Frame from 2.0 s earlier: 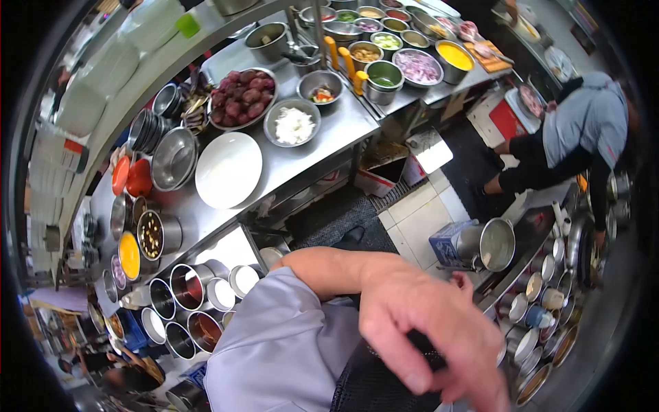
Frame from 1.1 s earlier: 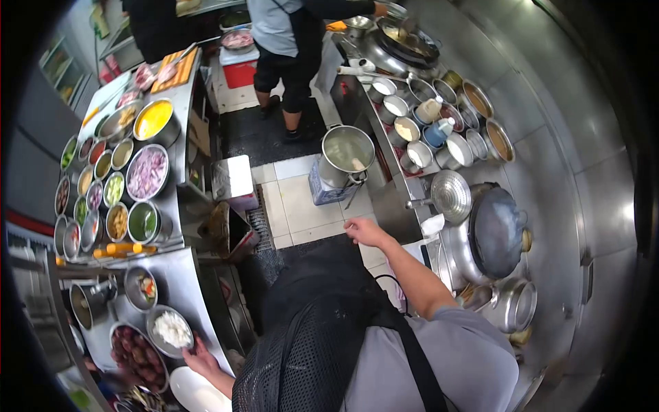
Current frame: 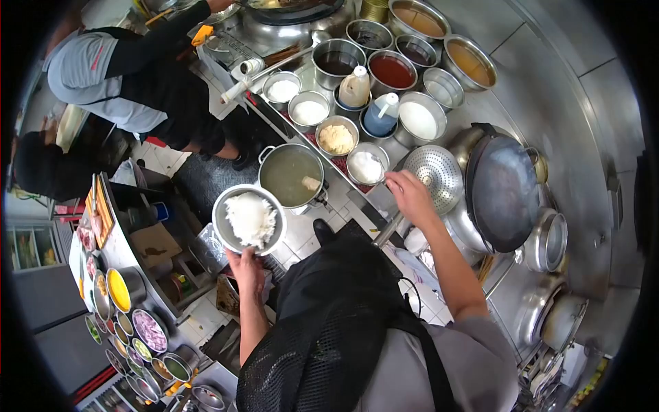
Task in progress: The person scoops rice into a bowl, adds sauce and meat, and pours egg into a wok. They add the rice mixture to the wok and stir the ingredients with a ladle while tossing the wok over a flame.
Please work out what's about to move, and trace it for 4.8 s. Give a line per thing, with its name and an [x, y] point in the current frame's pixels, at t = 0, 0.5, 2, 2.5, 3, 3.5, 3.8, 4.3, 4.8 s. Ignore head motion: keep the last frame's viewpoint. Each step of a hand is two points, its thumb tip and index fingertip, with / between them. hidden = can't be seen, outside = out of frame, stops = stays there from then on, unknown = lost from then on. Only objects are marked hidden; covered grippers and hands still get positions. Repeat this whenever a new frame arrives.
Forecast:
steel bowl of white rice: [248, 219] [273, 210] [274, 209] [274, 207] [263, 220] [270, 207] [289, 199] [282, 202] [263, 208]
long metal spoon: [383, 174] [365, 144] [357, 142] [370, 147] [358, 146] [398, 160] [457, 228] [426, 191] [354, 134]
left hand: [251, 247]/[235, 233] [269, 237]/[256, 219] [265, 236]/[251, 218] [265, 232]/[254, 214] [257, 245]/[243, 225] [262, 231]/[251, 210] [274, 221]/[267, 197] [272, 223]/[261, 201] [258, 231]/[244, 214]
right hand: [392, 179]/[391, 173] [379, 148]/[375, 147] [369, 134]/[364, 138] [385, 142]/[377, 145] [371, 138]/[364, 142] [425, 164]/[414, 161] [481, 253]/[475, 246] [443, 205]/[434, 199] [361, 128]/[359, 132]

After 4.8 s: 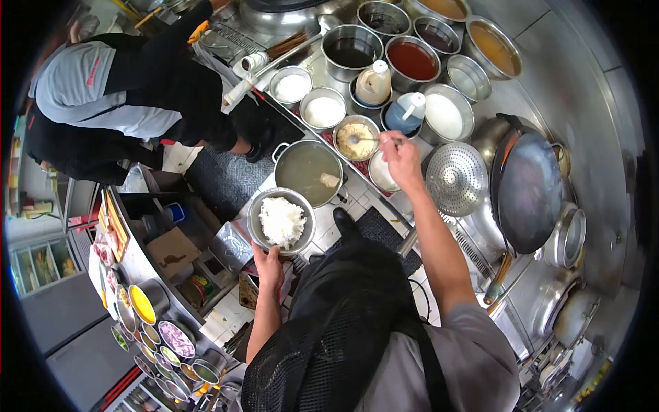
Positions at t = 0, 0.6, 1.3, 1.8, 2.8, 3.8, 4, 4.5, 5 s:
steel bowl of white rice: [281, 221] [290, 205] [291, 203] [289, 205] [291, 208] [306, 176] [306, 174] [312, 159] [319, 153]
long metal spoon: [376, 140] [383, 134] [377, 136] [389, 137] [379, 136] [409, 142] [411, 142] [417, 141] [416, 134]
left hand: [278, 245]/[261, 226] [282, 229]/[268, 210] [284, 229]/[271, 208] [282, 228]/[268, 209] [283, 232]/[269, 213] [296, 204]/[284, 181] [296, 200]/[284, 178] [301, 183]/[288, 163] [308, 176]/[295, 155]
right hand: [384, 134]/[382, 136] [386, 128]/[385, 131] [384, 131]/[379, 134] [403, 134]/[395, 137] [390, 128]/[384, 132] [429, 137]/[418, 139] [433, 138]/[422, 139] [438, 135]/[426, 137] [442, 132]/[430, 132]

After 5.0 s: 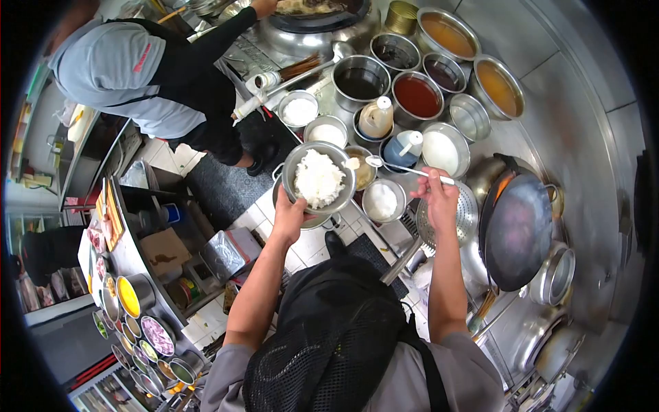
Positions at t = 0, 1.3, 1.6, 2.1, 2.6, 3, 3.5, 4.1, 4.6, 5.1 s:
steel bowl of white rice: [318, 178] [281, 195] [283, 168] [291, 198] [273, 211] [274, 203] [270, 200] [268, 199] [261, 170] [271, 146]
long metal spoon: [410, 170] [353, 143] [361, 139] [334, 113] [311, 109] [336, 112] [338, 113] [334, 113] [343, 115] [337, 106]
left hand: [305, 198]/[295, 177] [273, 220]/[261, 201] [275, 190]/[262, 172] [280, 221]/[270, 201] [266, 233]/[253, 215] [266, 225]/[254, 208] [264, 223]/[252, 206] [262, 222]/[251, 206] [256, 193]/[245, 178] [262, 168]/[252, 152]
right hand: [435, 170]/[424, 169] [363, 136]/[357, 140] [388, 133]/[377, 135] [346, 103]/[340, 108] [316, 100]/[313, 106] [349, 103]/[342, 108] [349, 105]/[344, 108] [347, 104]/[342, 108] [357, 107]/[351, 109] [346, 106]/[341, 105]

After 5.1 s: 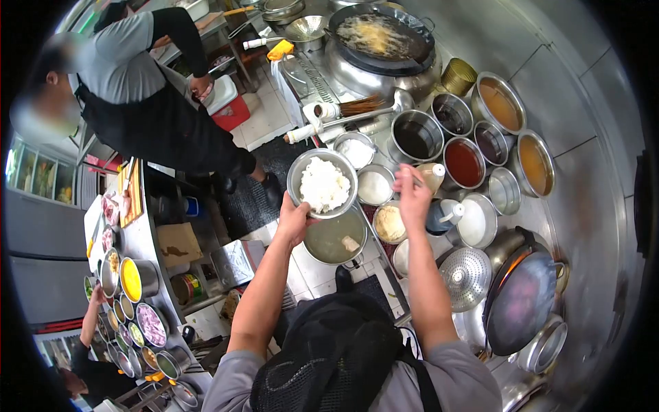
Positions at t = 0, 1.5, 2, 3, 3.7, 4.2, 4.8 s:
steel bowl of white rice: [322, 183] [298, 244] [267, 258] [259, 314] [285, 320] [244, 392] [213, 399]
dark sauce bottle with white cap: [444, 215] [445, 208] [469, 306] [308, 355] [428, 263] [439, 214] [441, 217]
left hand: [310, 203]/[301, 183] [288, 265]/[276, 244] [265, 276]/[251, 255] [262, 322]/[248, 306] [292, 329]/[273, 305] [259, 397]/[245, 394] [225, 402]/[218, 402]
right hand: [406, 168]/[400, 164] [430, 208]/[463, 200] [435, 329]/[515, 255] [294, 360]/[296, 320] [416, 256]/[441, 230] [412, 215]/[433, 196] [287, 329]/[283, 316]

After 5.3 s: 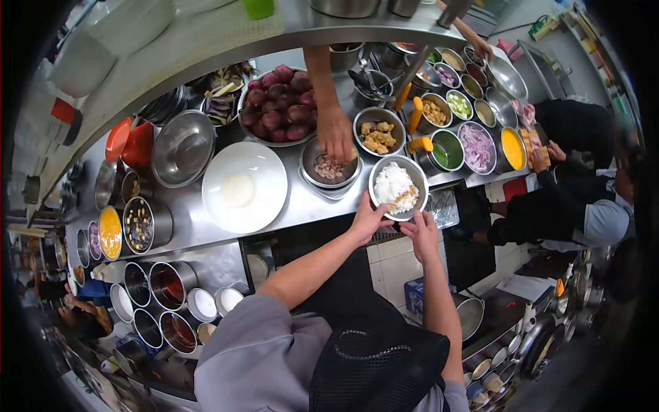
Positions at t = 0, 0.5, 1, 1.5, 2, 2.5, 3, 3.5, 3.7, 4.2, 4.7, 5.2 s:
steel bowl of white rice: [397, 187] [399, 185] [405, 186] [388, 174] [392, 179] [392, 179] [392, 179] hidden hidden hidden hidden hidden
folded white cloth: hidden hidden hidden hidden hidden [402, 400] [402, 400] outside outside outside outside [452, 408]
left hand: [388, 202]/[376, 184] [324, 204]/[325, 201] [333, 191]/[333, 191] [321, 198]/[322, 199] [370, 238]/[365, 241] [417, 316]/[416, 319] [404, 399]/[409, 396] outside outside outside outside [465, 403]/[452, 405]
right hand: [417, 209]/[415, 207] [414, 205]/[418, 205] [418, 205]/[421, 206] [403, 193]/[405, 196] [424, 237]/[412, 238] outside outside outside outside outside outside outside

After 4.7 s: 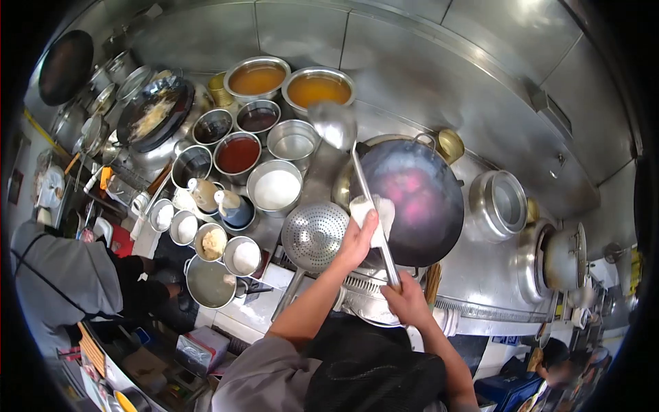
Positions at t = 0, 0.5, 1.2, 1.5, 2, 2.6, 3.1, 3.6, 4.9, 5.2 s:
long steel ladle with wooden grip: [362, 180] [341, 117] [337, 110] [383, 131] [448, 251] [466, 264] [330, 141] [294, 108] [442, 261] [434, 234]
folded white cloth: [373, 216] [266, 294] [274, 281] [314, 282] [394, 270] [355, 312] [256, 309] [194, 307] [321, 338] [349, 348]
left hand: [373, 210]/[373, 203] [244, 290]/[266, 276] [263, 275]/[265, 261] [294, 267]/[318, 263] [396, 258]/[402, 263] [342, 298]/[360, 294] [241, 298]/[265, 289] [176, 299]/[200, 291] [300, 323]/[320, 315] [330, 337]/[345, 327]
right hand: [383, 285]/[390, 285] [343, 138]/[348, 146] [348, 112]/[345, 120] [408, 142]/[396, 151] [464, 266]/[456, 273] [472, 309]/[479, 297] [324, 172]/[325, 174] [292, 108]/[296, 109] [454, 271]/[452, 276] [439, 282]/[439, 275]

